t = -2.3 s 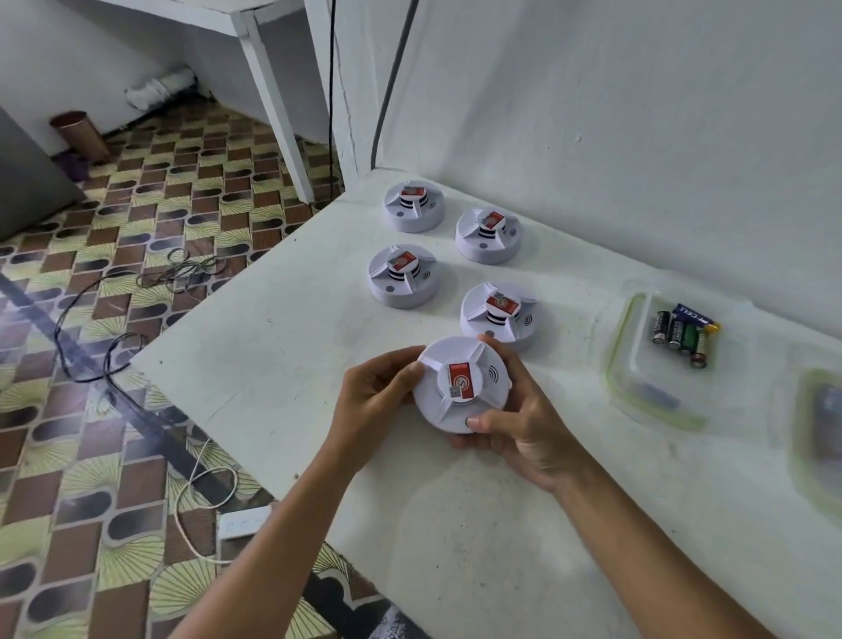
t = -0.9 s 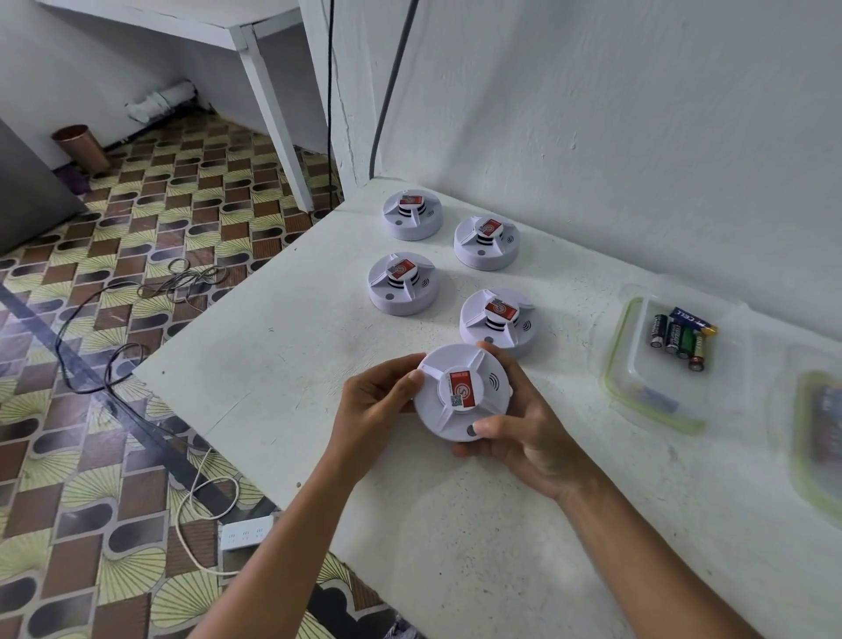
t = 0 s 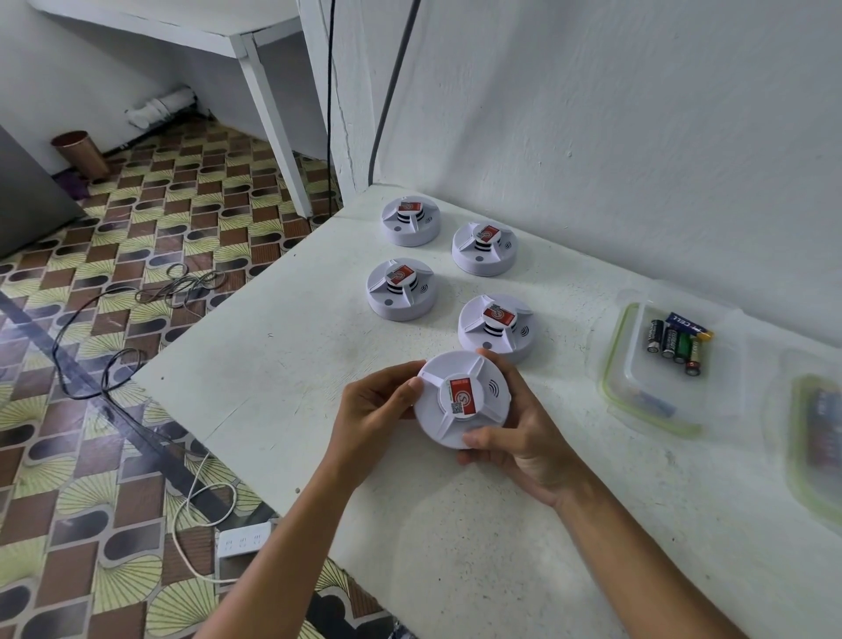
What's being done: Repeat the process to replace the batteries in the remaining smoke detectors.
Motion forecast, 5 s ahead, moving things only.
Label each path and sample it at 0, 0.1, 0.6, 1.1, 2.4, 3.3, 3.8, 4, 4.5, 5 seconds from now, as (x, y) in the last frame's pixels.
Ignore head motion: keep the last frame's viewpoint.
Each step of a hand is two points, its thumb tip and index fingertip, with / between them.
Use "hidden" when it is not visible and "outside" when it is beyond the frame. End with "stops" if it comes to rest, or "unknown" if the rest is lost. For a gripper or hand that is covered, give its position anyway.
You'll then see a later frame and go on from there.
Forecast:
right hand: (462, 439)/(466, 356) (463, 438)/(466, 355) (478, 423)/(467, 355) (466, 438)/(465, 359) (547, 354)/(467, 351) (544, 353)/(469, 352) (538, 358)/(466, 353) (538, 359)/(464, 352) (533, 358)/(465, 353) (530, 362)/(465, 353)

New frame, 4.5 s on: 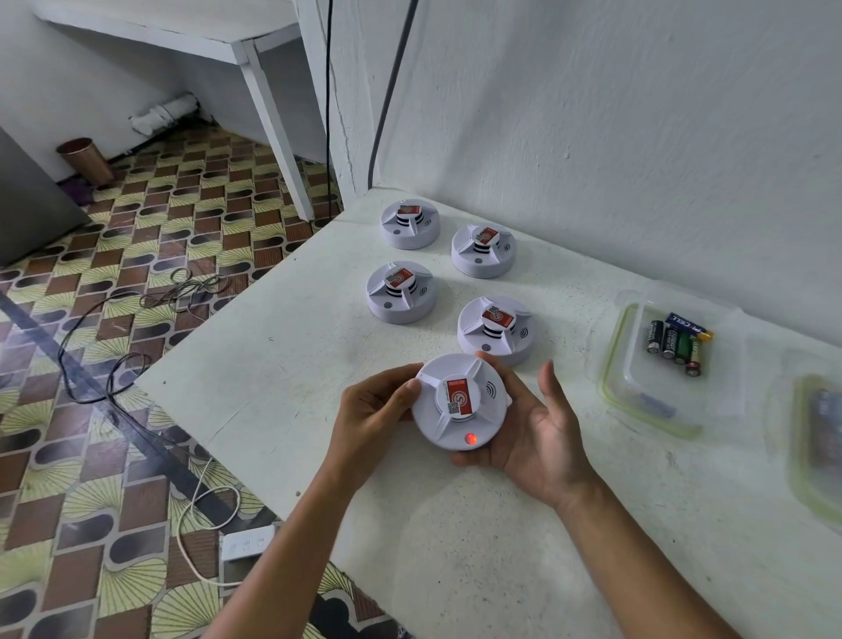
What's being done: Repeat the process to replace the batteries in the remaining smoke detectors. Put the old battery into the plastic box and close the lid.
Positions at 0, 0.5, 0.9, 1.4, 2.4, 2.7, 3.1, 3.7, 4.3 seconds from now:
white round smoke detector: (459, 401) (459, 400) (458, 401) (466, 390) (549, 267) (552, 266) (567, 270) stops
clear plastic box with a few batteries: (672, 364) (672, 364) (672, 364) (672, 364) (672, 364) (672, 364) (664, 368) (702, 339) (676, 354)
clear lid with green rim: (657, 374) (657, 374) (657, 374) (657, 374) (657, 374) (657, 374) (657, 374) (660, 358) (603, 243)
left hand: (415, 383)/(426, 369) (418, 380)/(426, 367) (416, 382)/(426, 368) (427, 372)/(437, 359) (497, 265)/(506, 242) (498, 264)/(509, 237) (616, 329)/(617, 317) (607, 312)/(631, 307) (584, 176)/(608, 167)
right hand: (531, 360)/(464, 356) (528, 363)/(463, 356) (525, 366)/(464, 355) (514, 361)/(470, 344) (532, 295)/(561, 259) (526, 285)/(578, 231) (737, 324)/(753, 320) (800, 359)/(787, 353) (738, 369)/(747, 367)

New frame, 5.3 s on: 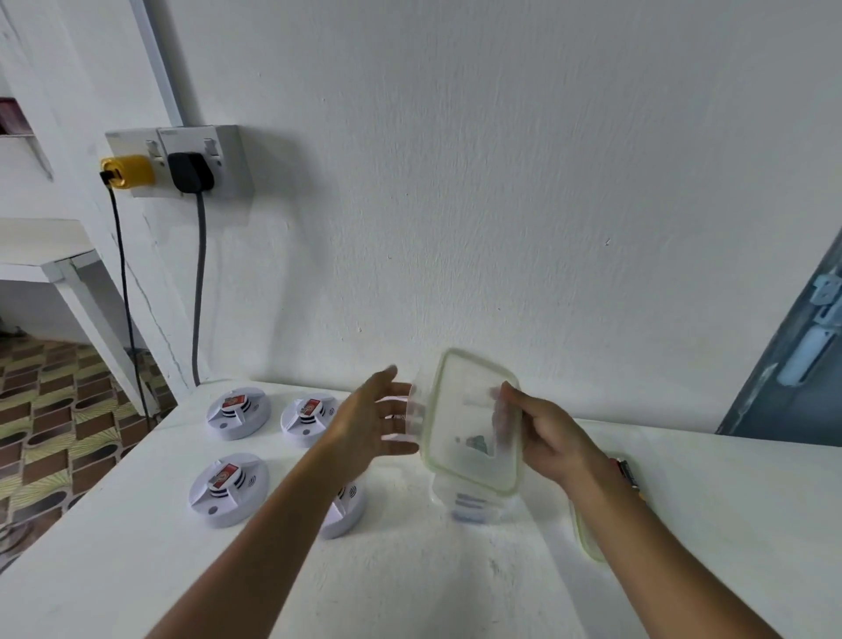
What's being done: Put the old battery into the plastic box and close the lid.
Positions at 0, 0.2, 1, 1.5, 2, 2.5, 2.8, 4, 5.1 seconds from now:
clear lid with green rim: (471, 422) (472, 436) (472, 455) (471, 454) (465, 453) stops
left hand: (402, 377)/(420, 397) (424, 418)/(419, 410) (442, 446)/(420, 416) (460, 532)/(463, 470) (438, 512)/(456, 471) (454, 517)/(440, 441) (437, 534)/(435, 469) (462, 529)/(467, 440) (448, 509)/(447, 449)
right hand: (496, 386)/(485, 394) (494, 401)/(490, 421) (503, 438)/(522, 412) (471, 519)/(472, 433) (468, 432)/(485, 417) (467, 518)/(488, 462) (472, 512)/(477, 461) (456, 529)/(457, 470) (476, 517)/(486, 447)

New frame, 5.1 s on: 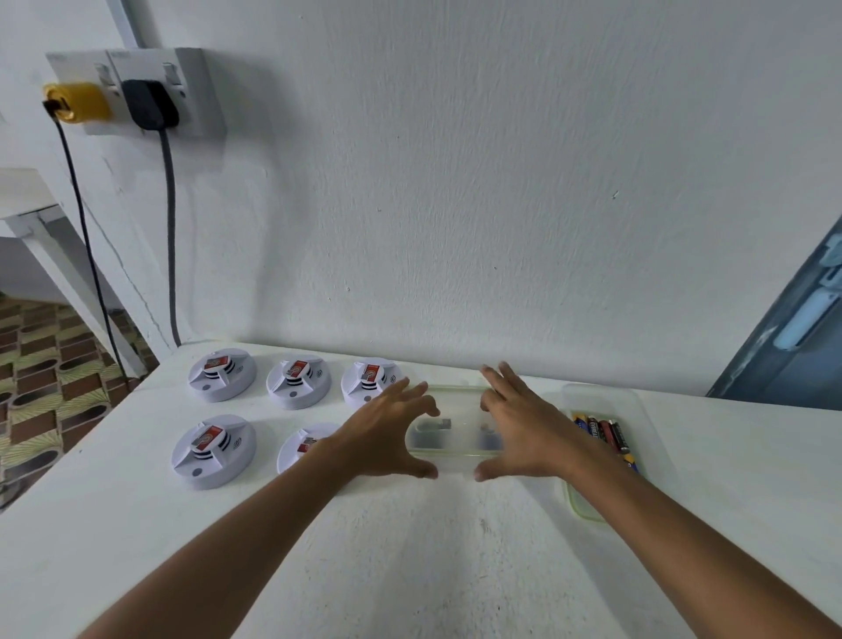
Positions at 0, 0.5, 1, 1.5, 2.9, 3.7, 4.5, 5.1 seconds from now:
clear plastic box with a few batteries: (454, 430) (449, 430) (462, 435) (456, 436) (529, 444) stops
clear lid with green rim: (454, 419) (449, 421) (462, 425) (456, 427) (513, 431) stops
clear plastic box full of batteries: (606, 439) (606, 439) (606, 439) (606, 439) (625, 451) (634, 437) (650, 466) (650, 466)
clear lid with green rim: (601, 465) (601, 465) (601, 465) (601, 465) (617, 475) (583, 387) (672, 397) (625, 424)
left hand: (439, 470)/(438, 411) (437, 464)/(439, 410) (458, 489)/(452, 409) (448, 493)/(441, 416) (538, 424)/(548, 417) (531, 321)/(545, 306) (616, 416)/(599, 413) (578, 424)/(547, 408)
right hand: (467, 478)/(478, 410) (465, 472)/(452, 395) (445, 444)/(488, 426) (459, 490)/(469, 398) (653, 457)/(676, 475) (672, 441)/(684, 465) (635, 378)/(598, 397) (646, 387)/(646, 392)

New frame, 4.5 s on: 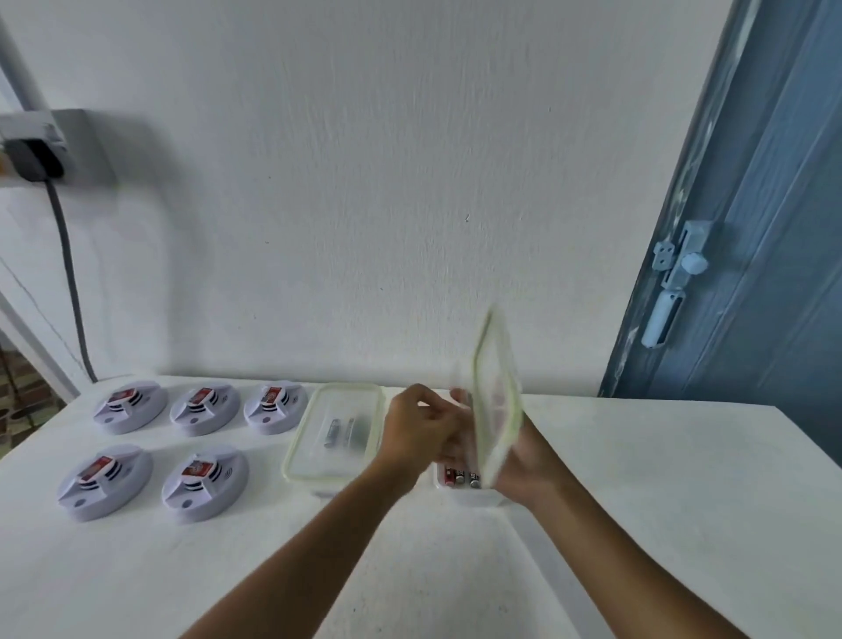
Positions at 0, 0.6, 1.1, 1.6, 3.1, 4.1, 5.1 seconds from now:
clear plastic box full of batteries: (470, 464) (470, 464) (475, 450) (472, 449) (476, 456) (452, 451) (461, 452)
clear lid with green rim: (495, 394) (478, 424) (474, 438) (472, 438) (477, 443) (454, 439) (463, 443)
left hand: (463, 416)/(447, 414) (437, 426)/(417, 415) (436, 438)/(412, 414) (433, 434)/(423, 416) (462, 489)/(450, 421) (482, 484)/(456, 427) (462, 504)/(465, 425)
right hand: (475, 380)/(447, 400) (506, 389)/(515, 394) (502, 410)/(515, 408) (502, 414)/(517, 404) (489, 486)/(495, 438) (473, 447)/(475, 446) (458, 504)/(460, 425)

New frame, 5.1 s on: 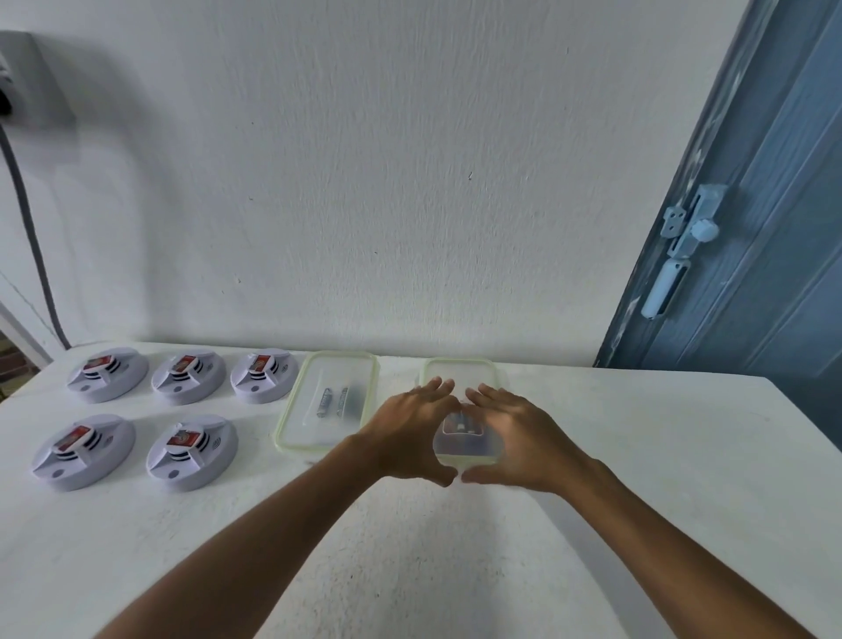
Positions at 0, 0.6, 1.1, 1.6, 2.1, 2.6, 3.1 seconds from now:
clear plastic box full of batteries: (462, 422) (461, 417) (460, 421) (466, 418) (451, 419) (450, 418) (445, 415)
clear lid with green rim: (462, 412) (461, 407) (460, 410) (466, 407) (451, 409) stops
left hand: (459, 473)/(463, 394) (460, 461)/(445, 398) (446, 454)/(452, 388) (430, 426)/(456, 378) (452, 474)/(457, 403) (445, 470)/(455, 402) (343, 461)/(354, 386)
right hand: (456, 473)/(458, 395) (470, 411)/(491, 402) (470, 459)/(467, 382) (454, 451)/(478, 384) (461, 412)/(479, 396) (444, 471)/(466, 393) (427, 461)/(423, 388)

